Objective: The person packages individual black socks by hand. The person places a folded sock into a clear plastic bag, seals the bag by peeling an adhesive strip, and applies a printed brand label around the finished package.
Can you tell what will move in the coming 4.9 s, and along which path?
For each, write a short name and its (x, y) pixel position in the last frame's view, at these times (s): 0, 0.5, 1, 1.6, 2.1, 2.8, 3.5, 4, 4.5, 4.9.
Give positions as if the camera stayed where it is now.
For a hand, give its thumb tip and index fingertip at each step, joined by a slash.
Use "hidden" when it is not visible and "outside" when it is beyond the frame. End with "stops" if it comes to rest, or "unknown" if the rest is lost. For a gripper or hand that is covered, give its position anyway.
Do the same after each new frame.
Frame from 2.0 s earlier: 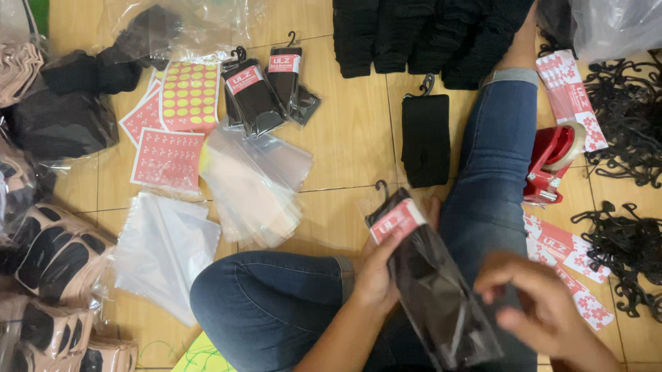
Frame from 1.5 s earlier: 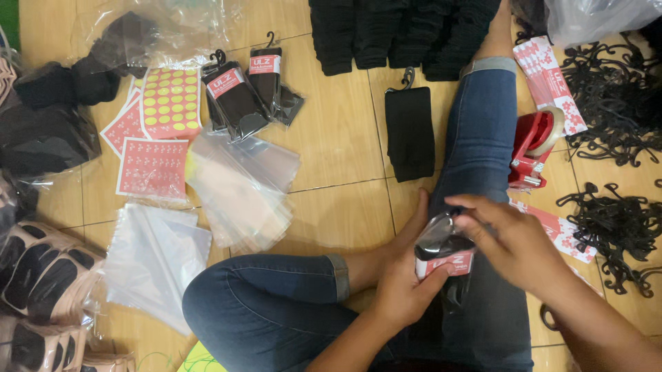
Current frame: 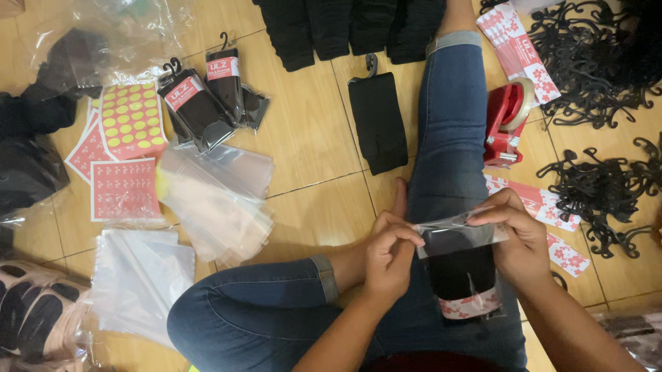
bagged black socks with pink label: (462, 269) (457, 266) (439, 254) (336, 184) (223, 73) stops
folded black socks on hook: (378, 122) (378, 122) (378, 122) (378, 122) (381, 124) (453, 276) (449, 276) (452, 275) stops
pink ULZ paper label: (560, 251) (560, 251) (560, 251) (560, 251) (560, 251) (560, 251) (534, 234) (448, 243) (450, 245) (455, 243)
left hand: (410, 232)/(425, 241) (430, 228)/(436, 213) (408, 222)/(410, 209) (317, 213)/(317, 187) (324, 196)/(313, 175) (454, 225)/(439, 205) (450, 249)/(436, 226) (444, 238)/(397, 187) (432, 244)/(428, 234) (403, 192)/(411, 198)
right hand: (488, 213)/(471, 221) (492, 187)/(474, 197) (507, 169)/(502, 172) (404, 153)/(407, 127) (388, 90)/(394, 78) (485, 296)/(483, 298) (562, 228)/(570, 231) (472, 247)/(471, 216) (462, 254)/(487, 224) (470, 248)/(490, 216)

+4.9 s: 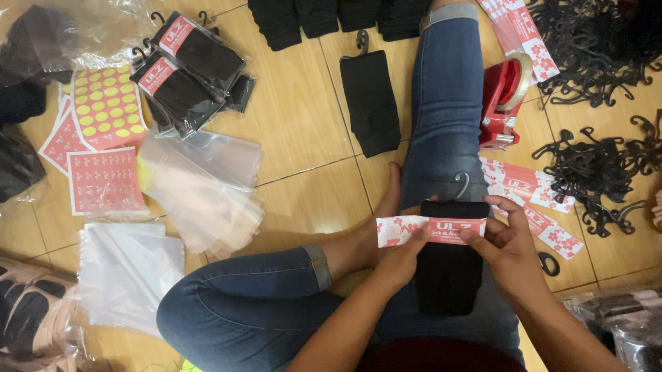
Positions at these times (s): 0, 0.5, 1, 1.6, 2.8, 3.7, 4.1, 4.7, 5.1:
folded black socks on hook: (451, 258) (455, 258) (449, 253) (438, 250) (484, 216) (425, 275) (431, 254) (419, 264) (420, 259)
pink ULZ paper label: (451, 230) (454, 235) (462, 243) (427, 252) (474, 189) (373, 295) (400, 257) (399, 265) (400, 262)
clear plastic bag: hidden hidden hidden (199, 196) (211, 192) (326, 197) (349, 204) (374, 189) (374, 196)
left hand: (397, 177)/(405, 183) (445, 238)/(441, 222) (443, 250)/(442, 250) (437, 261)/(439, 262) (197, 221)/(183, 223) (310, 174)/(302, 182) (328, 186)/(313, 191) (402, 216)/(375, 180) (404, 226)/(381, 182)
right hand: (465, 233)/(486, 200) (464, 239)/(487, 210) (511, 137)/(510, 140) (460, 235)/(440, 190) (496, 184)/(492, 176) (433, 260)/(425, 218) (441, 241)/(447, 199) (434, 237)/(447, 194) (433, 242)/(452, 194)

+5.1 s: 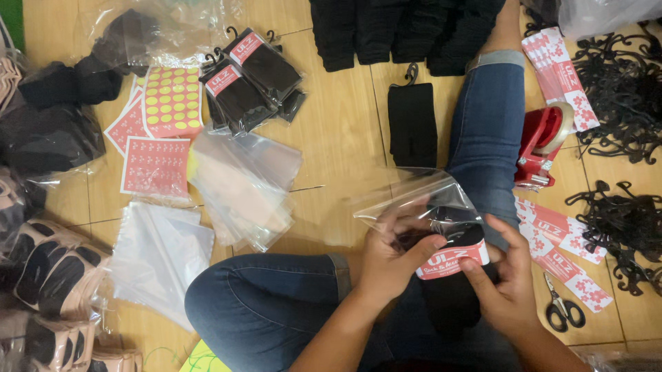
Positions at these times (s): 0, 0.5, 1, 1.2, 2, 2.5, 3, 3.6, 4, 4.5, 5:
folded black socks on hook: (453, 275) (452, 277) (452, 277) (446, 272) (429, 247) (425, 257) (418, 260) (453, 264) (551, 213) (476, 269) (478, 285)
pink ULZ paper label: (452, 259) (454, 262) (457, 265) (450, 260) (402, 205) (391, 221) (384, 207) (454, 258) (506, 212) (475, 308) (477, 312)
clear plastic bag: (419, 207) (432, 203) (432, 204) (429, 195) (403, 201) (412, 245) (416, 262) (454, 262) (549, 213) (477, 252) (484, 271)
left hand: (443, 240)/(423, 197) (448, 247)/(434, 198) (448, 247)/(429, 204) (449, 243)/(423, 203) (420, 236)/(412, 217) (383, 221)/(404, 202) (385, 220)/(410, 196) (461, 260)/(447, 207) (421, 243)/(424, 241) (461, 240)/(464, 219) (452, 237)/(466, 243)
right hand: (464, 264)/(488, 220) (463, 261)/(490, 215) (469, 268)/(497, 226) (454, 263)/(483, 219) (483, 270)/(458, 235) (455, 308)/(457, 308) (452, 335)/(463, 339) (476, 221)/(465, 185) (657, 201)/(603, 199) (508, 226)/(493, 216) (517, 233)/(507, 238)

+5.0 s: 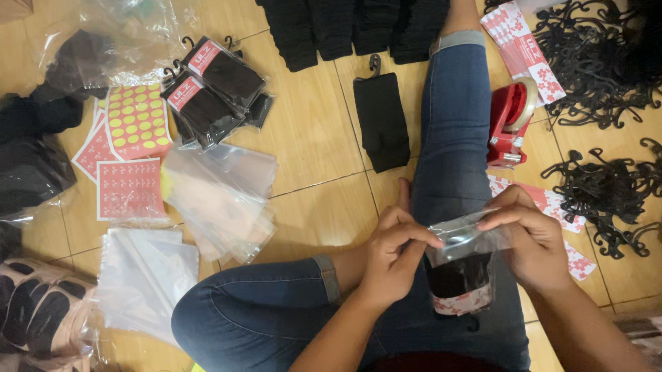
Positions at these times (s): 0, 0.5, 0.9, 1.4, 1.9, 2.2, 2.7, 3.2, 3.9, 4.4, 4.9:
folded black socks on hook: (459, 274) (460, 275) (444, 265) (438, 260) (239, 102) (238, 93) stops
folded black socks on hook: (382, 122) (382, 122) (382, 122) (382, 122) (384, 123) (384, 122) (452, 274) (445, 273) (449, 275) stops
pink ULZ paper label: (461, 301) (474, 298) (466, 285) (463, 280) (222, 74) (217, 77) stops
pink ULZ paper label: (547, 243) (547, 243) (547, 243) (547, 243) (547, 243) (547, 243) (547, 243) (532, 233) (535, 231) (447, 247) (453, 244)
clear plastic bag: (462, 260) (459, 269) (442, 261) (435, 256) (239, 102) (238, 93) stops
left hand: (426, 232)/(439, 237) (428, 250)/(448, 255) (413, 246)/(424, 221) (416, 248)/(421, 209) (245, 171)/(217, 119) (312, 201)/(300, 167) (452, 222)/(422, 181) (448, 242)/(422, 209) (453, 255)/(436, 224) (442, 242)/(416, 206) (444, 243)/(440, 237)
right hand: (491, 218)/(481, 225) (474, 217)/(457, 232) (519, 152)/(518, 161) (440, 226)/(435, 176) (393, 97)/(397, 80) (387, 88)/(394, 75) (468, 291)/(454, 260) (551, 251)/(563, 241) (568, 231)/(576, 233) (474, 246)/(474, 223) (472, 251)/(496, 229)

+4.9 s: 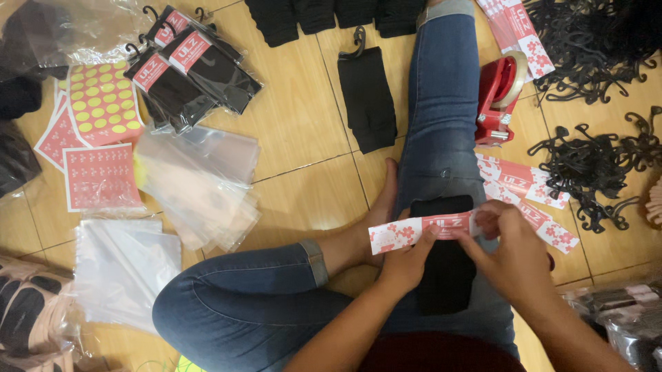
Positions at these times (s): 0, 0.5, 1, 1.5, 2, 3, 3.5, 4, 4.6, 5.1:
folded black socks on hook: (444, 256) (448, 253) (448, 254) (437, 253) (439, 248) (470, 220) (470, 221) (471, 222) (453, 227) (412, 254)
pink ULZ paper label: (443, 226) (450, 226) (448, 230) (445, 222) (436, 242) (463, 185) (461, 184) (462, 190) (445, 198) (397, 235)
clear plastic bag: hidden hidden hidden hidden (193, 192) (201, 191) (200, 192) (203, 190) (192, 186) (314, 202)
left hand: (434, 225)/(430, 219) (408, 202)/(390, 167) (442, 232)/(439, 224) (425, 234)/(432, 221) (420, 242)/(443, 246) (204, 221)/(195, 235) (205, 228)/(199, 235) (198, 220)/(185, 237) (214, 201)/(198, 199) (320, 196)/(306, 196)
right hand: (462, 232)/(485, 210) (462, 231)/(486, 198) (456, 236)/(489, 203) (508, 127)/(506, 128) (486, 165)/(472, 161) (479, 184)/(481, 186) (476, 184)/(480, 190) (478, 189)/(479, 183) (466, 196)/(471, 152) (424, 234)/(417, 191)

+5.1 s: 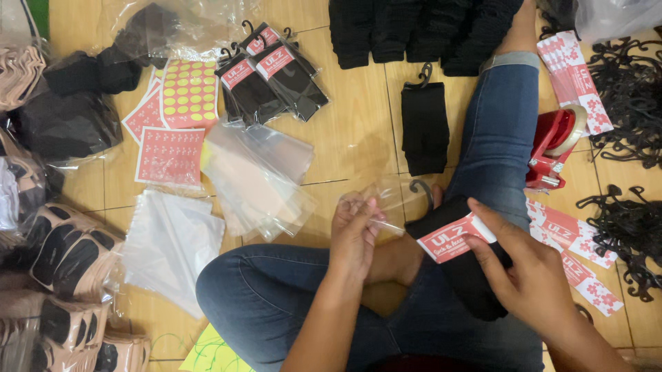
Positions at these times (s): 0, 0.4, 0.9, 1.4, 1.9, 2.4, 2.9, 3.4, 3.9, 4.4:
folded black socks on hook: (465, 258) (449, 262) (440, 258) (429, 247) (426, 245) (440, 247) (422, 258) (456, 261) (461, 261) (508, 229)
pink ULZ paper label: (455, 238) (443, 244) (440, 244) (423, 226) (412, 211) (415, 203) (394, 201) (452, 251) (457, 263) (490, 212)
clear plastic bag: (378, 198) (405, 187) (420, 198) (408, 174) (403, 176) (413, 197) (420, 257) (459, 259) (467, 258) (512, 216)
left hand: (372, 200)/(358, 199) (423, 217)/(413, 190) (433, 223)/(414, 198) (432, 230)/(420, 216) (418, 218)/(409, 206) (412, 228)/(426, 207) (388, 212)/(422, 195) (465, 251)/(445, 198) (466, 262)/(440, 192) (407, 219)/(424, 221)
right hand: (473, 248)/(472, 206) (459, 247)/(474, 209) (446, 259)/(465, 223) (449, 265)/(460, 227) (443, 270)/(455, 229) (471, 272)/(466, 256) (460, 325)/(462, 322) (471, 237)/(451, 212) (479, 223)/(469, 201) (583, 275)/(562, 263)

